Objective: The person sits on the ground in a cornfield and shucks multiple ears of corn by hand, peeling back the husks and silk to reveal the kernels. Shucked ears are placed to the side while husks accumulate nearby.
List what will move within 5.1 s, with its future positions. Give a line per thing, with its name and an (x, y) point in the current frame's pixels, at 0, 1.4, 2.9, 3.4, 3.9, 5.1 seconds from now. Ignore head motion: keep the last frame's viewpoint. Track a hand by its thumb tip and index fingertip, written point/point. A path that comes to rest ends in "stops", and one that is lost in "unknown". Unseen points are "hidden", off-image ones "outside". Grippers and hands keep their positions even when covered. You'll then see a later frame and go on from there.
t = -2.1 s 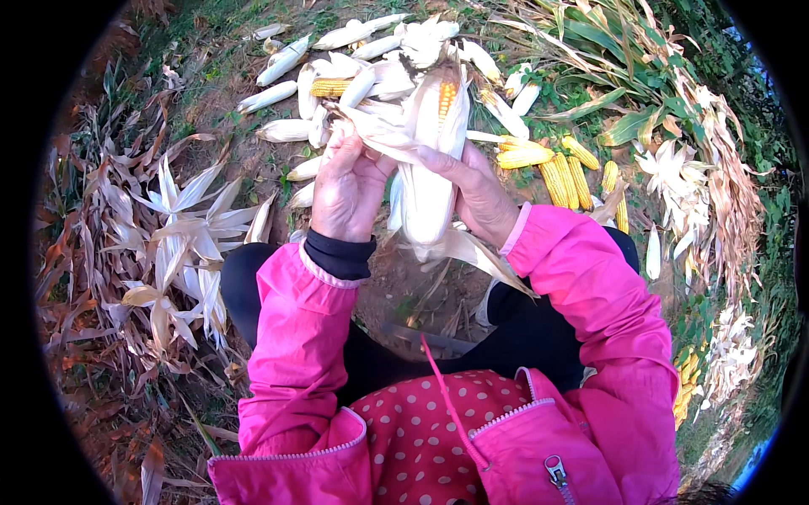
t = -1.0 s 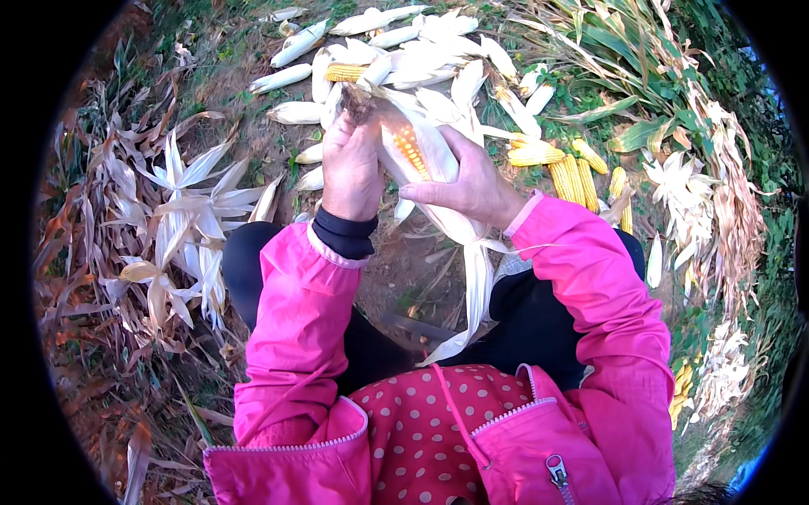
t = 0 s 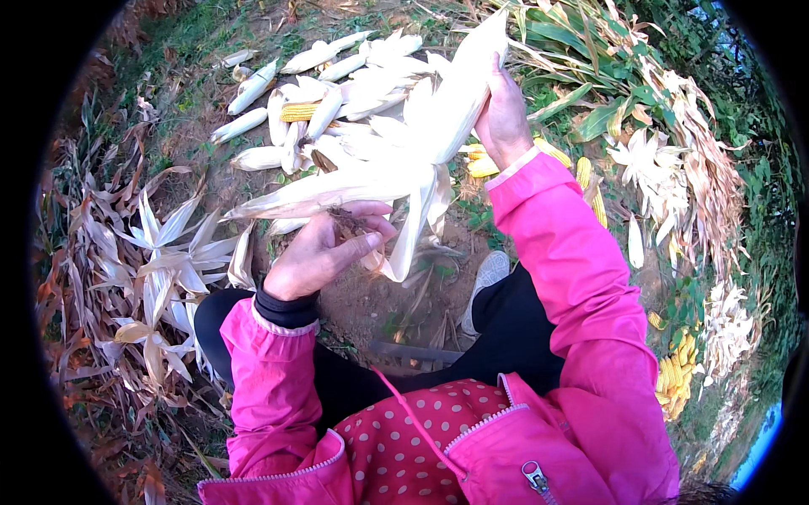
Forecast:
ear of corn with reddish silk: (463, 88) (394, 166) (364, 156) (373, 174) (320, 170) (380, 178)
left hand: (371, 234)/(385, 209) (415, 218)/(378, 171) (355, 166)/(368, 137) (354, 172)/(386, 161) (277, 151)/(336, 137) (394, 186)/(383, 152)
right hand: (496, 56)/(469, 49) (411, 97)/(434, 103) (411, 113)/(406, 97) (416, 115)/(423, 114) (399, 146)/(408, 109) (405, 113)/(406, 106)

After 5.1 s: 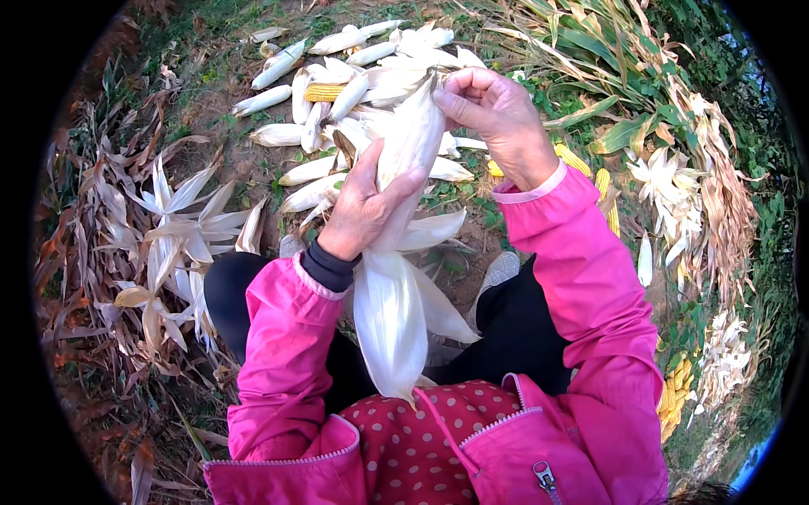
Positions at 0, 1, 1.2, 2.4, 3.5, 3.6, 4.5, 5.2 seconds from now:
ear of corn with reddish silk: (404, 162) (347, 164) (344, 145) (377, 164) (359, 155) (399, 153) (342, 178) (326, 155)
pale corn husk bunch: hidden hidden hidden (418, 230) (454, 256) (466, 252) (440, 185) (436, 289)
left hand: (418, 171)/(409, 136) (322, 126)/(347, 129) (351, 134)/(339, 122) (344, 138)/(377, 128) (316, 148)/(336, 125) (376, 185)/(371, 149) (236, 145)/(265, 144) (274, 147)/(268, 144)
right hand: (437, 99)/(438, 93) (444, 333)/(446, 326) (415, 269)/(411, 251) (427, 139)/(429, 136) (370, 245)/(361, 216) (373, 248)/(359, 212) (363, 272)/(338, 248) (334, 262)/(326, 250)

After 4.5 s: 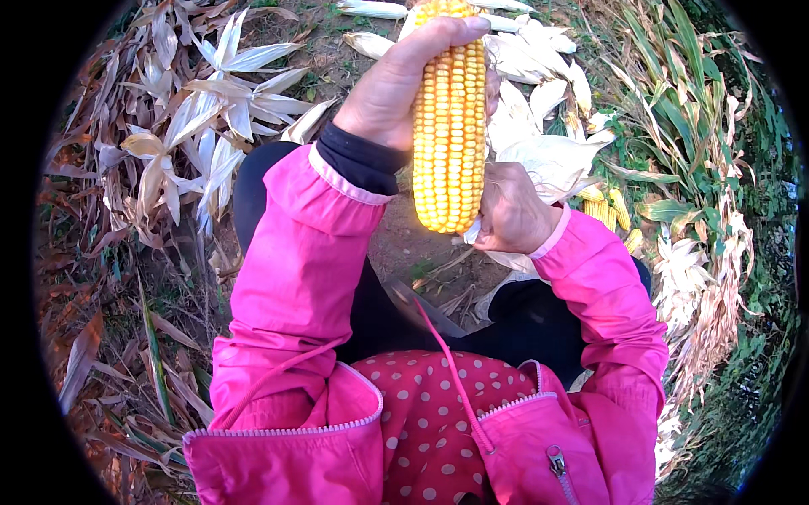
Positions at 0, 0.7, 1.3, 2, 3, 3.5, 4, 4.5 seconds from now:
ear of corn with reddish silk: (449, 120) (441, 89) (447, 68) (352, 88) (622, 269) stops
ear of corn with gray tip: (520, 153) (520, 153) (520, 153) (520, 153) (520, 153) (513, 146) (615, 157) (616, 168)
pale corn husk bunch: (537, 177) (477, 265) (537, 106) (167, 128) stops
left hand: (472, 27)/(488, 49) (517, 62)/(500, 53) outside outside (416, 20)/(426, 30) (475, 53)/(481, 58) (546, 180)/(554, 112) (523, 58)/(555, 75)
right hand: (459, 221)/(454, 187) (435, 197)/(425, 181) (605, 80)/(575, 70) (422, 118)/(371, 98) (516, 170)/(528, 160) (500, 173)/(512, 161) (573, 141)/(565, 138) (517, 207)/(506, 155)

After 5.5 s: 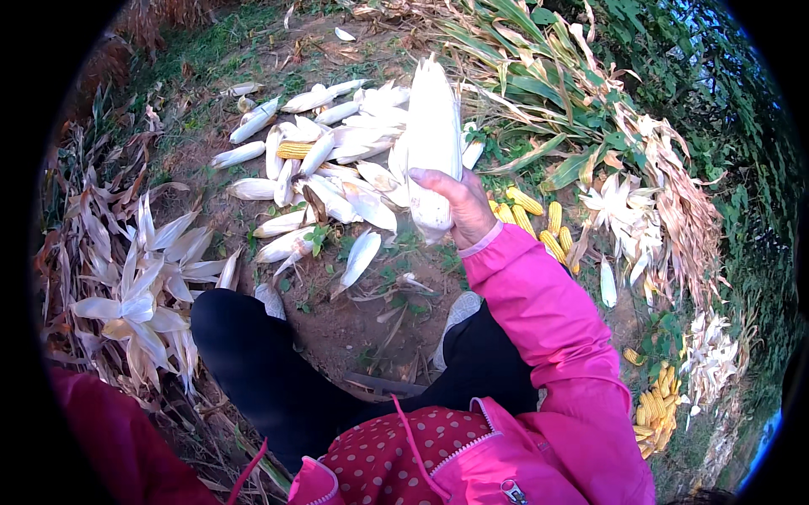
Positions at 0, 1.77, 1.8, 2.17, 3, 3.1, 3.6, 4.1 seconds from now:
ear of corn with gray tip: (432, 149) (389, 154) (380, 158) (337, 193) (390, 177) (407, 162) (390, 167) (358, 217)
left hand: (58, 310)/(150, 171) (289, 151)/(314, 130) (298, 143)/(326, 130) (298, 144)/(335, 139) (326, 181)/(334, 193) (339, 181)/(352, 206) (331, 175)/(358, 171) (393, 208)/(370, 177)
right hand: (422, 176)/(415, 157) (402, 220)/(381, 188) (396, 229)/(375, 196) (363, 254)/(357, 216) (387, 175)/(367, 180) (412, 151)/(389, 157) (423, 142)/(385, 165) (383, 169)/(369, 178)

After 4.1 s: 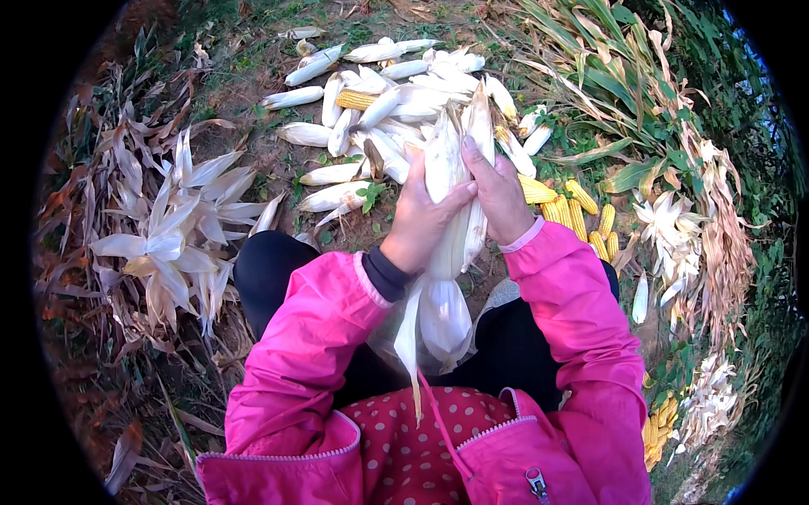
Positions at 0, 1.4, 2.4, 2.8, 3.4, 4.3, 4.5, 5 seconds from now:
ear of corn with gray tip: (449, 196) (438, 185) (345, 146) (368, 150) (392, 164) (392, 181) (392, 182) (436, 159)
pale corn husk bunch: hidden hidden (408, 248) (446, 278) (452, 296) (462, 284) (457, 298) (404, 265)
left hand: (473, 186)/(449, 146) (423, 148)/(452, 140) (279, 113)/(327, 90) (309, 112)/(367, 95) (335, 114)/(374, 100) (325, 131)/(343, 126) (342, 142)/(360, 122) (367, 143)/(374, 150)
right hand: (469, 142)/(448, 147) (506, 141)/(487, 137) (472, 256)/(468, 222) (507, 227)/(454, 157) (401, 239)/(404, 191) (419, 232)/(421, 185) (410, 251)/(404, 191) (434, 163)/(423, 152)

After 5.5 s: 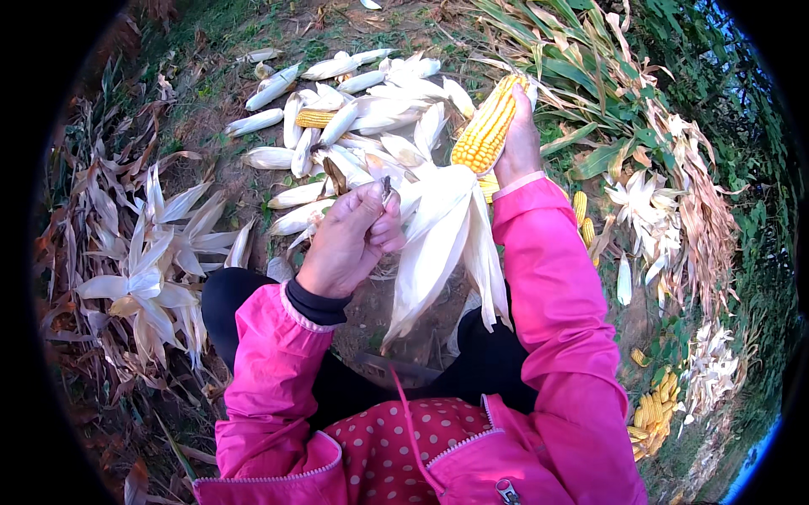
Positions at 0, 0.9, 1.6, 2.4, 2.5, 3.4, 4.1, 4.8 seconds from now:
ear of corn with gray tip: (489, 126) (360, 178) (316, 169) (137, 382) (125, 393) (239, 174) (199, 200) (489, 192)
pale corn husk bunch: (445, 234) (425, 283) (432, 246) (439, 296) (437, 304) (384, 253) (256, 238) (163, 228)
left hand: (374, 181)/(390, 213) (397, 184)/(398, 159) (283, 149)/(295, 132) (434, 236)/(413, 184) (437, 248)/(420, 211) (263, 161)/(241, 153) (167, 195)/(179, 165) (238, 173)/(257, 166)
right hand: (522, 88)/(495, 91) (412, 130)/(388, 137) (404, 162)/(401, 162) (372, 254)/(362, 215) (365, 252)/(357, 211) (317, 283)/(342, 276) (233, 149)/(208, 168) (529, 185)/(512, 179)

